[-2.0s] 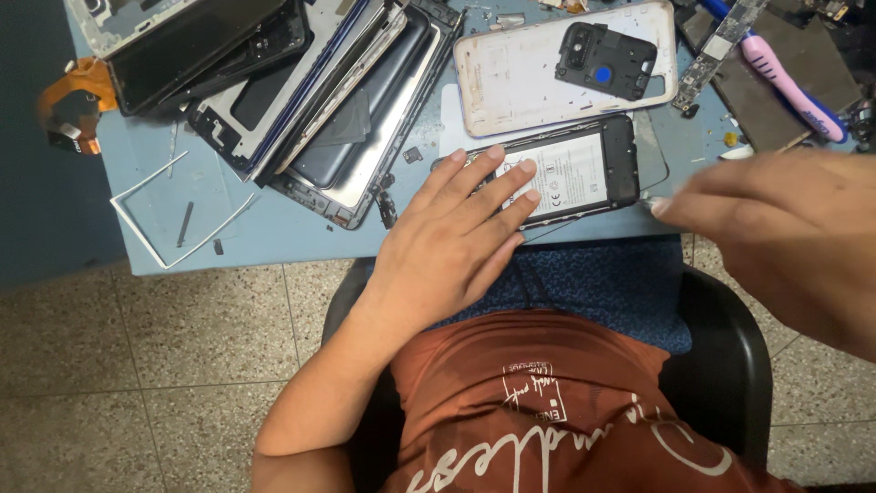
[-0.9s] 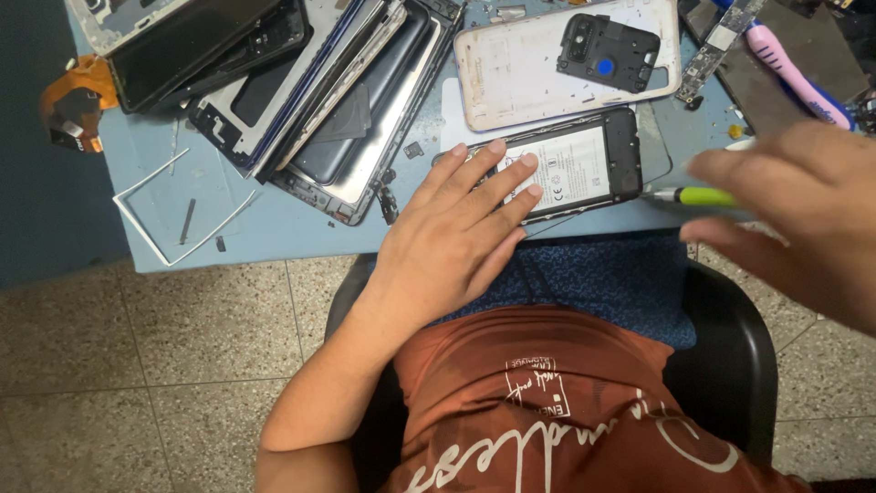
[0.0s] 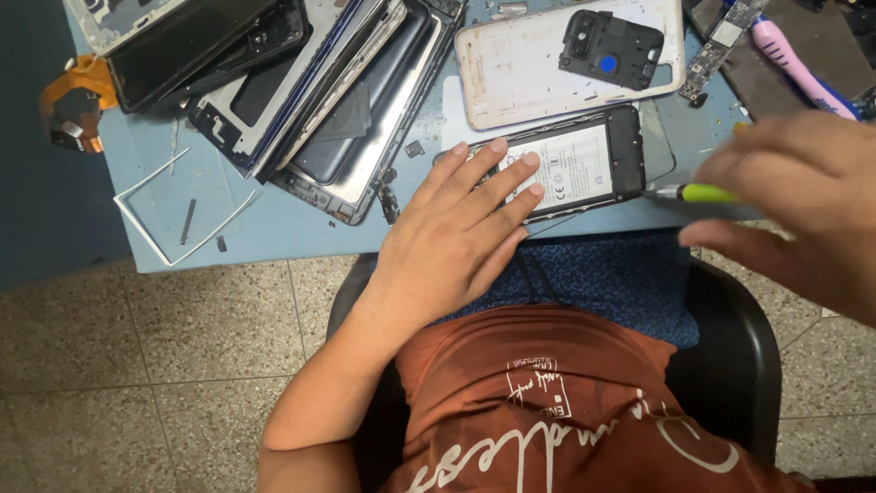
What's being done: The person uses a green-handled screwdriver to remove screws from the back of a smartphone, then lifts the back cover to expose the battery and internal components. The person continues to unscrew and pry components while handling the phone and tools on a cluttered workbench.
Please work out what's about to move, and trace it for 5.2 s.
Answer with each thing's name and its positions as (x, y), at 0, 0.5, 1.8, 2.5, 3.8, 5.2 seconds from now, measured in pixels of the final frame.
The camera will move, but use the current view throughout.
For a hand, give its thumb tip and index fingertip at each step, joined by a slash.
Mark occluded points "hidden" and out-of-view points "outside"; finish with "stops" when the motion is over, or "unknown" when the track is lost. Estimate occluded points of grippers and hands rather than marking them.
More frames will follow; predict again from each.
green-handled screwdriver: (712, 193) (697, 195) (669, 249) (652, 260) (629, 231) (717, 140)
right hand: (702, 231)/(704, 180) (709, 226)/(704, 185) (643, 218)/(668, 213) (652, 223)/(657, 211) (659, 224)/(655, 204) (755, 154)/(739, 134)

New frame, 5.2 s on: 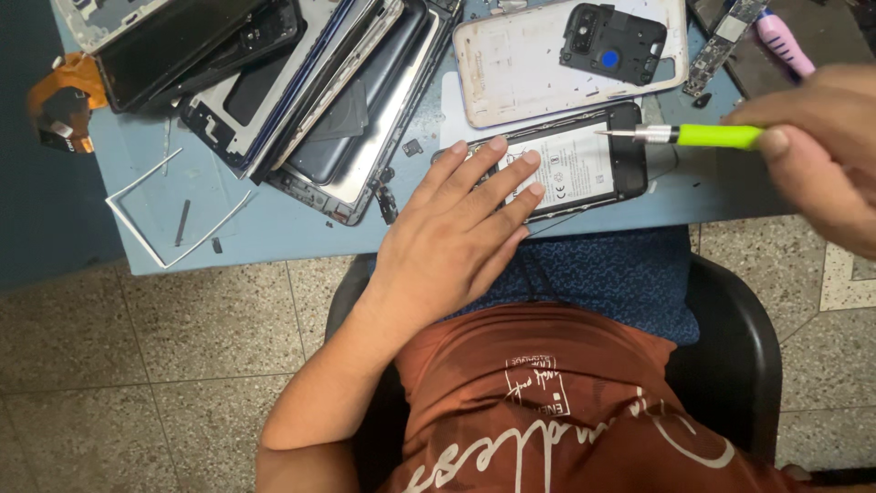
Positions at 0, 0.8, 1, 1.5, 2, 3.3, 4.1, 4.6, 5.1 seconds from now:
green-handled screwdriver: (719, 136) (756, 181) (755, 182) (738, 188) (699, 188) hidden hidden hidden (781, 165)
right hand: (757, 150)/(741, 129) (735, 203)/(738, 160) (759, 215)/(776, 167) (745, 233)/(739, 175) (715, 217)/(699, 191) (673, 217)/(647, 188) (643, 96)/(647, 71) (661, 152)/(665, 129) (748, 178)/(749, 117)

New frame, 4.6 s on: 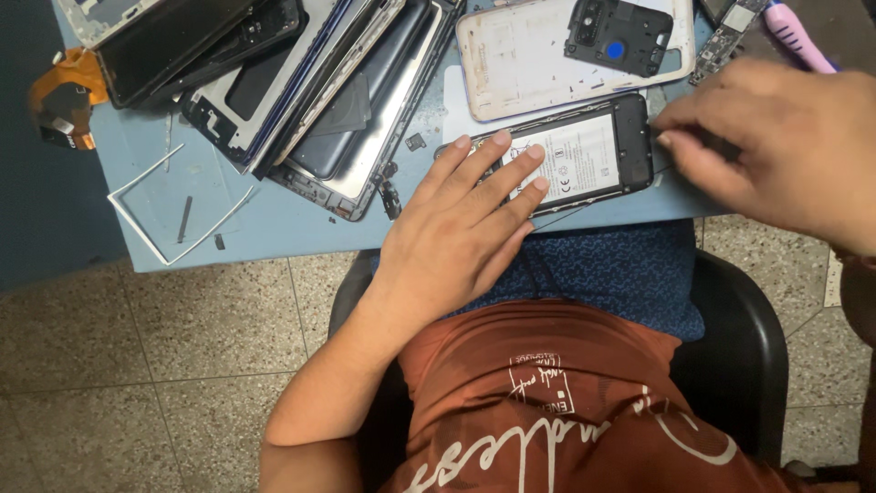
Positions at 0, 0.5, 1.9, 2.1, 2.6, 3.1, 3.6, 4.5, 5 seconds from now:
green-handled screwdriver: hidden (788, 157) (715, 139) (701, 142) (689, 152) (689, 148) (695, 146) (705, 141) (712, 136)
right hand: (666, 145)/(670, 122) (755, 171)/(756, 109) (715, 140)/(735, 154) (715, 155)/(736, 145) (700, 178)/(699, 163) (713, 171)/(682, 123) (696, 183)/(651, 135) (692, 190)/(671, 130) (699, 175)/(684, 111)

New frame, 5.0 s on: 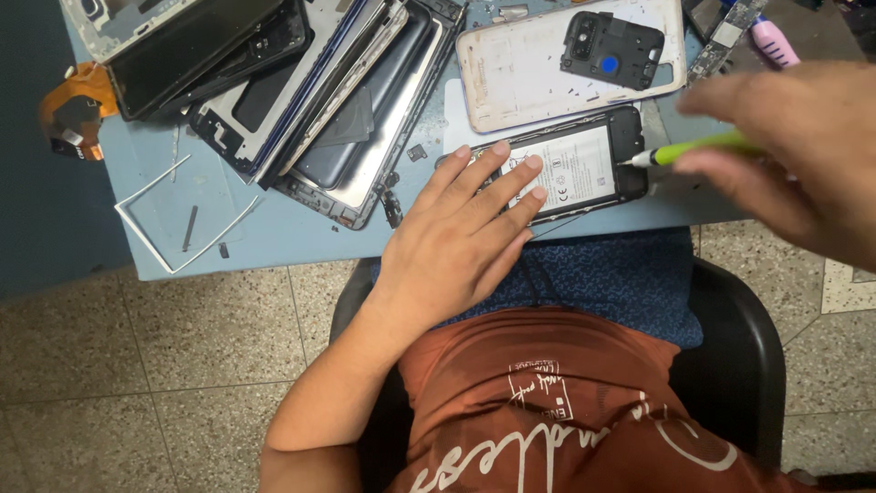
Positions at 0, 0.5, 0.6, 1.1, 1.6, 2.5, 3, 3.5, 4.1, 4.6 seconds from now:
green-handled screwdriver: (705, 147) (660, 162) (697, 150) (677, 161) (697, 156) (710, 155) (716, 125) (669, 134) (770, 108) (791, 115)
left hand: (522, 234)/(537, 191) (524, 233)/(537, 193) (524, 233)/(538, 192) (524, 233)/(537, 193) (523, 233)/(538, 190) (525, 233)/(538, 192) (527, 229)/(537, 191) (530, 133)/(534, 102) (519, 112)/(516, 70) (528, 209)/(526, 172)
right hand: (693, 184)/(677, 122) (689, 187)/(678, 146) (688, 190)/(688, 131) (700, 185)/(702, 160) (692, 203)/(698, 136) (710, 195)/(716, 152) (692, 165)/(717, 124) (640, 165)/(682, 125) (751, 126)/(827, 70) (773, 137)/(832, 93)

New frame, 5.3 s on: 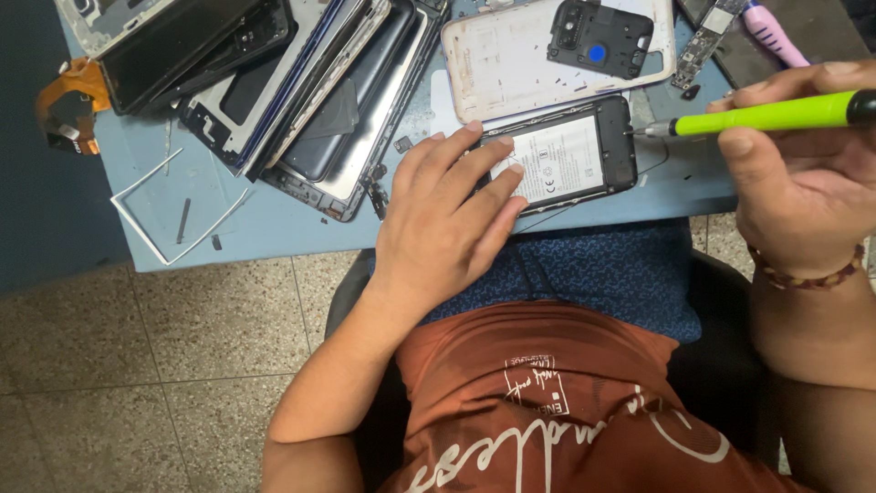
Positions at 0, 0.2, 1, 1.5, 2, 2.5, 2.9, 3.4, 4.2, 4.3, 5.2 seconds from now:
green-handled screwdriver: (766, 116) (766, 115) (725, 104) (737, 101) (733, 78) (672, 77) (714, 79) (723, 146) (697, 147) (724, 147) (679, 151)
left hand: (519, 202)/(515, 171) (520, 203)/(515, 171) (520, 200)/(515, 168) (519, 200)/(516, 170) (521, 187)/(519, 159) (565, 102)/(561, 81) (533, 97)/(533, 60) (505, 190)/(512, 162) stops
right hand: (736, 138)/(806, 94) (732, 135)/(799, 85) (705, 118)/(687, 73) (731, 109)/(721, 75) (741, 82)/(740, 60) (687, 88)/(723, 64) (722, 92)/(745, 64) (731, 159)/(739, 115) (732, 166)/(720, 136) (731, 162)/(726, 117) (718, 170)/(706, 164)

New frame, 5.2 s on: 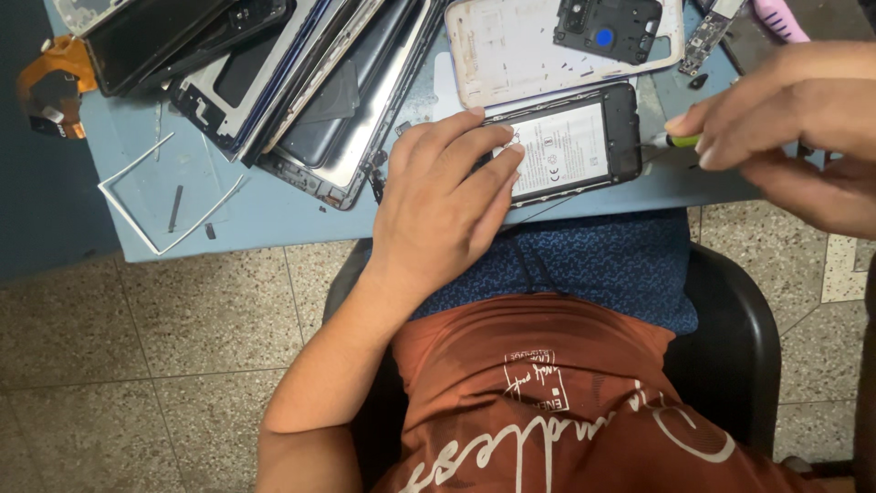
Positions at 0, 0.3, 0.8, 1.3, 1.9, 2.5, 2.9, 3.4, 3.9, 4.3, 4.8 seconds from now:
green-handled screwdriver: (687, 138) (724, 117) (742, 114) (715, 135) (755, 137) (717, 105) (707, 91) stops
black smartphone with exposed white battery: (539, 148) (539, 148) (539, 148) (539, 148) (539, 148) (539, 148) (539, 152) (534, 154) (548, 164) stops
left hand: (510, 180)/(518, 150) (509, 181)/(517, 151) (512, 180)/(519, 152) (510, 182)/(516, 150) (550, 221)/(525, 143) (545, 214)/(522, 147) (549, 226)/(523, 146) (543, 220)/(525, 147) (549, 229)/(532, 158) stops
right hand: (723, 159)/(712, 153) (715, 132)/(707, 99) (713, 136)/(701, 48) (740, 161)/(728, 113) (729, 117)/(747, 22) (689, 117)/(707, 37) (663, 160)/(689, 121) (649, 193)/(657, 118) (679, 159)/(635, 125) (643, 152)/(612, 125) (643, 152)/(623, 104)

